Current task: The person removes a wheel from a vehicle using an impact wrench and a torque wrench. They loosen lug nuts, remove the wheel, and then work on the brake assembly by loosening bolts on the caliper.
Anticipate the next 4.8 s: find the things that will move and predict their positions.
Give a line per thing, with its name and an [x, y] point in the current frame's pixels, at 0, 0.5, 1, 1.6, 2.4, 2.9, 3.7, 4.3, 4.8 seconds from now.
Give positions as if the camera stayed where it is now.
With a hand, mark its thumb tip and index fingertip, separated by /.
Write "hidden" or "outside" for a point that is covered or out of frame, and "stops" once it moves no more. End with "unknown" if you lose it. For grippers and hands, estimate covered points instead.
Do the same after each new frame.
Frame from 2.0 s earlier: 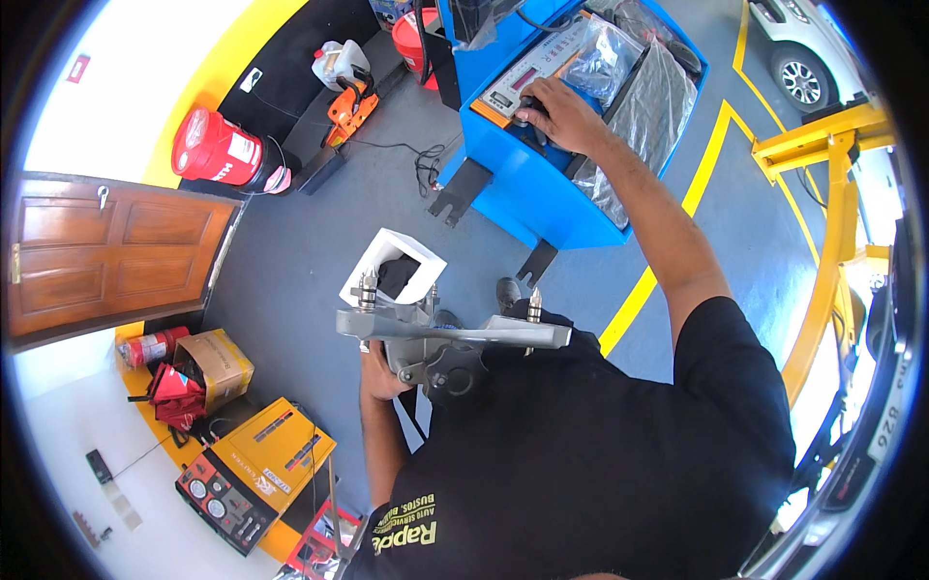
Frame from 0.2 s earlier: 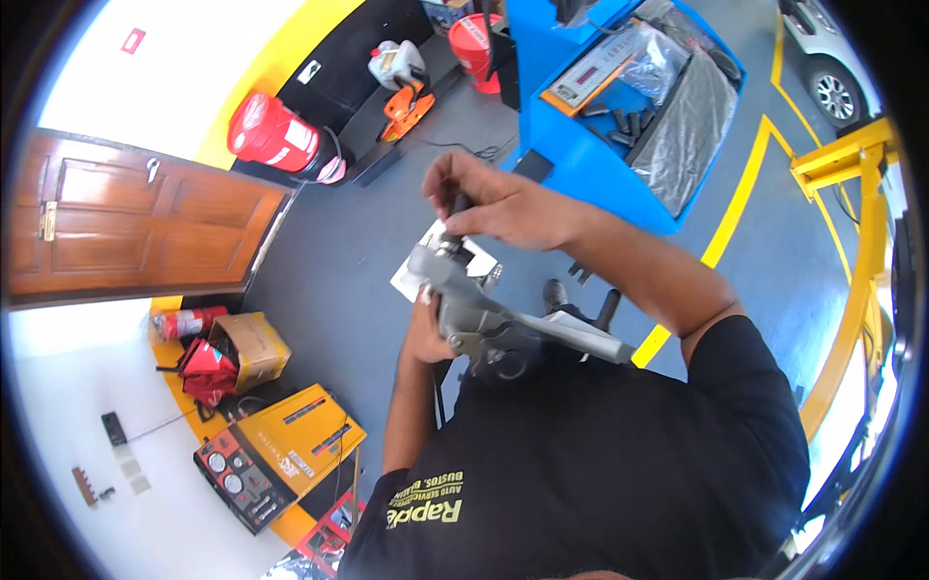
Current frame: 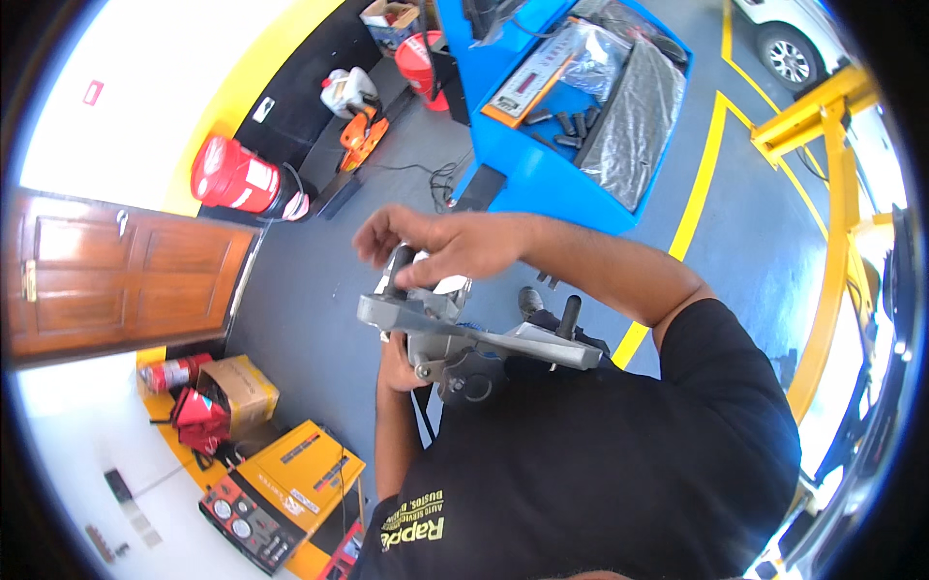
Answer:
silver wheel alignment clamp: [464, 341] [411, 371] [362, 409] [356, 431] [344, 427] [348, 391] [535, 296] [545, 272] [548, 283]
black rubber cap: [569, 316] [550, 362] [470, 370] [500, 466] [518, 434] [485, 373] [588, 293] [589, 270] [585, 280]
black rubber cap: [398, 270] [297, 325] [186, 375] [174, 411] [200, 378] [223, 327] [507, 245] hidden hidden
black rubber cap: hidden hidden [541, 116] [448, 240] hidden hidden hidden hidden hidden
black rubber cap: hidden hidden hidden hidden [375, 225] [339, 289] hidden hidden hidden
left hand: [442, 377]/[419, 307] [398, 407]/[363, 356] [331, 456]/[298, 389] [313, 471]/[296, 417] [326, 481]/[298, 409] [329, 424]/[315, 359] [517, 307]/[516, 277] [534, 281]/[536, 263] [526, 291]/[530, 267]
right hand: [412, 268]/[379, 240] [542, 114]/[538, 98] [536, 117]/[531, 102] [445, 248]/[441, 237] [361, 240]/[364, 238] [392, 290]/[393, 256] [555, 292]/[557, 290] [571, 267]/[561, 272] [562, 272]/[562, 274]

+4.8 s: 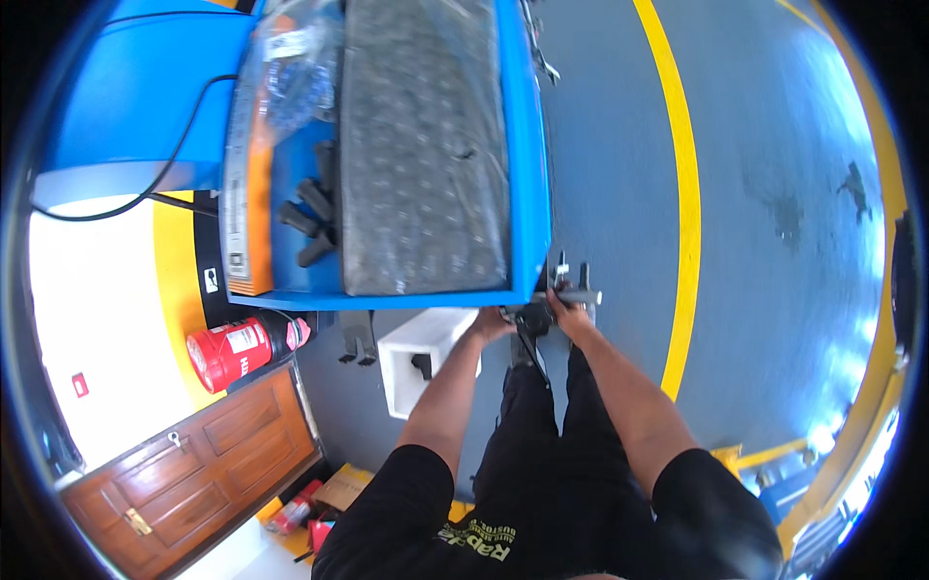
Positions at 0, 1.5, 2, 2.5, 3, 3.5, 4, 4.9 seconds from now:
left hand: [519, 331]/[513, 296] [648, 496]/[647, 487] [676, 532]/[680, 524] outside unknown
right hand: [545, 293]/[551, 286] [507, 539]/[503, 539] [595, 579]/[593, 577] outside outside unknown

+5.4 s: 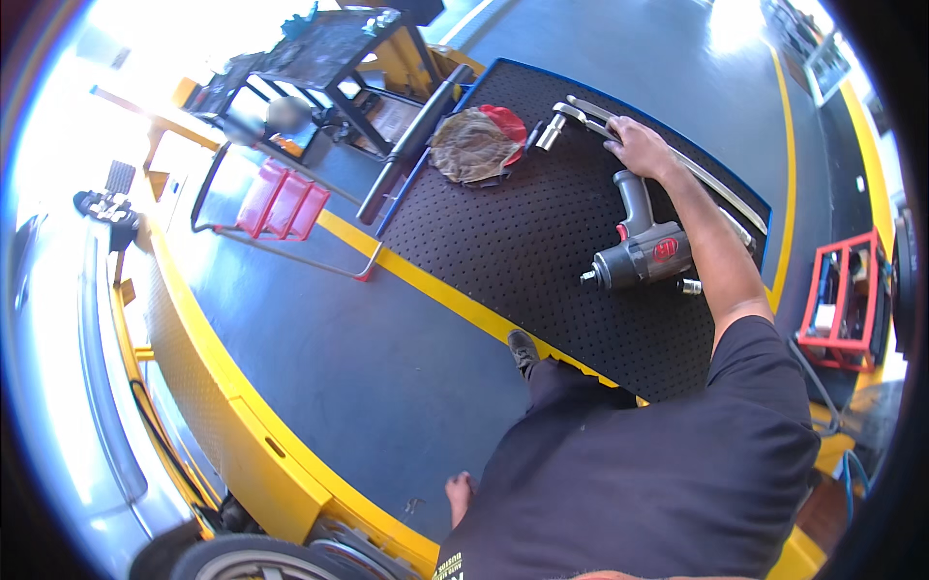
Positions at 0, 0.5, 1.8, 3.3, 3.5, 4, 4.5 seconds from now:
long chrome torque wrench: [671, 162] [659, 154] [657, 170] [656, 178] [663, 180] stops
chrome deep socket: [550, 133] [550, 133] [561, 155] [469, 149] [499, 198] [500, 186] [481, 190]
left hand: [466, 468]/[467, 472] [455, 194]/[448, 176] [549, 127]/[582, 151] [481, 153]/[475, 162] [506, 206]/[491, 192] [510, 201]/[505, 159] [770, 329]/[773, 292]
right hand: [610, 143]/[614, 130] [623, 144]/[626, 131] [623, 154]/[630, 141] [575, 129]/[593, 124] [580, 140]/[603, 130] [603, 457]/[617, 455] [701, 487]/[710, 480]

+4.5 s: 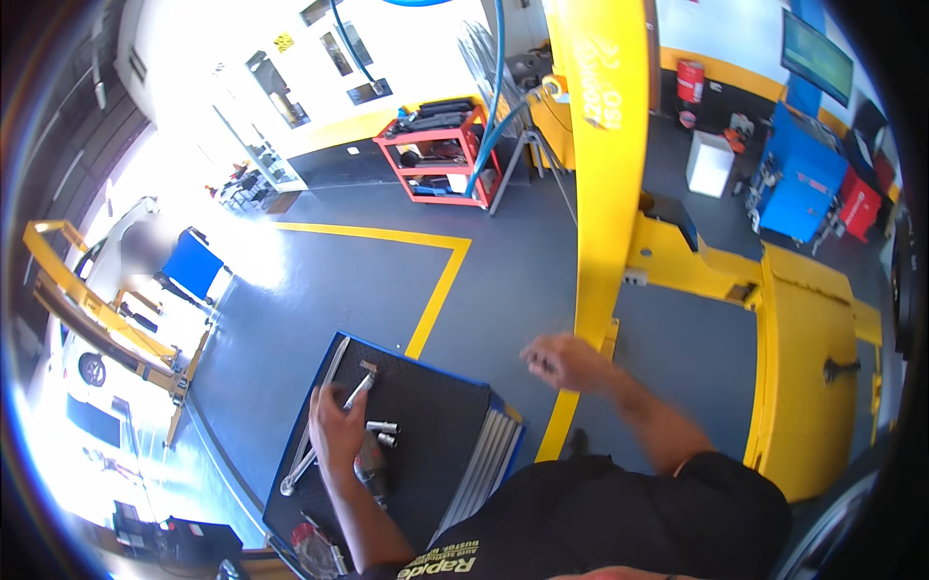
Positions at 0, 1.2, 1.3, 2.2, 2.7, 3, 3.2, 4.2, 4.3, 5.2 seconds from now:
blue air hose with coupler: hidden hidden hidden [280, 192] [400, 541] [392, 508] outside outside outside [467, 505]
right hand: [536, 366]/[531, 357] [662, 454]/[658, 462] [661, 449]/[657, 455] [629, 496]/[632, 489] [460, 544]/[488, 490] [200, 420]/[253, 354] [224, 404]/[242, 385] outside outside [610, 566]/[615, 559]

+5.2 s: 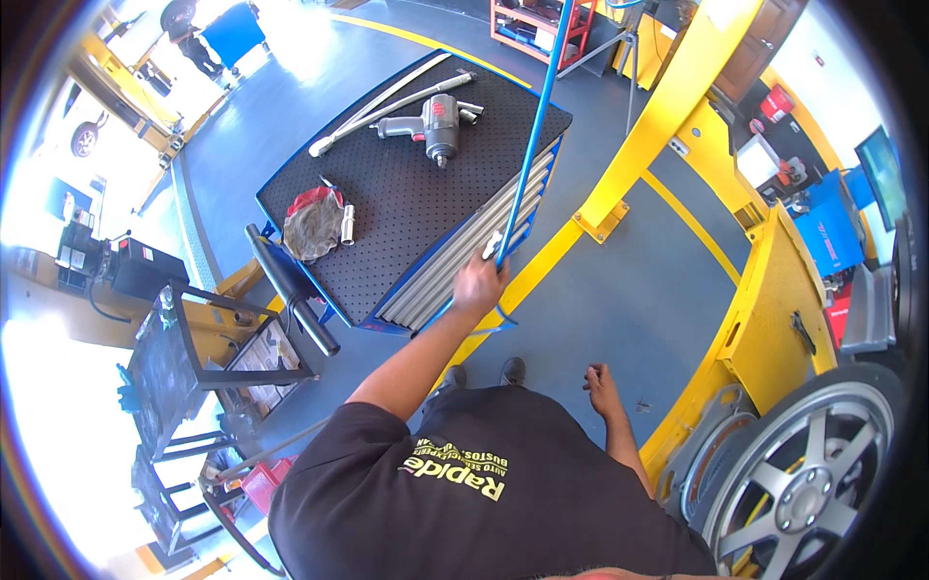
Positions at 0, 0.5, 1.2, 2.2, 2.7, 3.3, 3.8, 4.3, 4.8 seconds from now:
chrome deep socket: [348, 223] [348, 223] [348, 223] [348, 223] [348, 223] [348, 223] [348, 223] [373, 168] [719, 281]
grey and red impact wrench: [437, 125] [437, 125] [434, 127] [441, 146] [608, 161] [797, 339] [790, 303] [675, 345] [620, 418]
blue air hose with coupler: [520, 196] [490, 201] [521, 102] [502, 122] [499, 162] [568, 276] [580, 263] [551, 229] [615, 309]
left hand: [506, 264]/[494, 270] [453, 340]/[447, 337] [433, 330]/[446, 312] [359, 229]/[362, 200] [481, 246]/[489, 222] [682, 365]/[693, 335] [561, 245]/[540, 189] [374, 181]/[368, 166] [746, 260]/[741, 271]
right hand: [589, 368]/[590, 368] [571, 275]/[570, 273] [405, 133]/[406, 107] [458, 178]/[476, 152] [536, 206]/[541, 197] [821, 334]/[801, 349] [726, 287]/[754, 221] [616, 327]/[643, 298] [635, 434]/[641, 401]

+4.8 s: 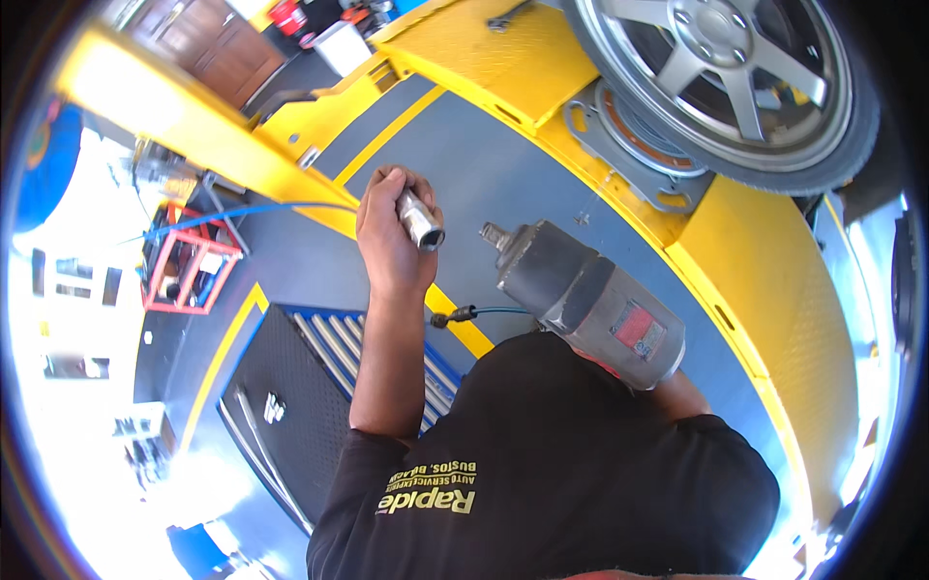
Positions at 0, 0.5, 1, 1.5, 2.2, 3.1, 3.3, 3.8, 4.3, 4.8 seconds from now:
chrome deep socket: [420, 222] [578, 112] [605, 63] [659, 86] [693, 81] [703, 72] [707, 71] [708, 64] stops
grey and red impact wrench: [588, 302] [643, 241] [623, 182] [640, 166] [673, 139] [670, 142] [674, 135] [677, 120] stops
blue air hose with coupler: [462, 313] [409, 177] [470, 151] [536, 163] [632, 189] [590, 170] [586, 166] [586, 145] [583, 152] [584, 160]
left hand: [393, 173]/[410, 178] [570, 68]/[576, 79] [608, 33]/[614, 38] [661, 59]/[678, 87] [690, 80]/[702, 101] [702, 57]/[714, 83] [704, 57]/[719, 83] [707, 54]/[718, 78] [712, 74]/[718, 82] [711, 72]/[715, 81]
right hand: [608, 287]/[571, 281] [670, 240]/[641, 213] [641, 198]/[613, 171] [622, 191]/[612, 173] [638, 147]/[640, 144] [645, 143]/[655, 138] [639, 138]/[653, 131] [638, 118]/[661, 111] [635, 122]/[653, 113] [638, 124]/[655, 117]

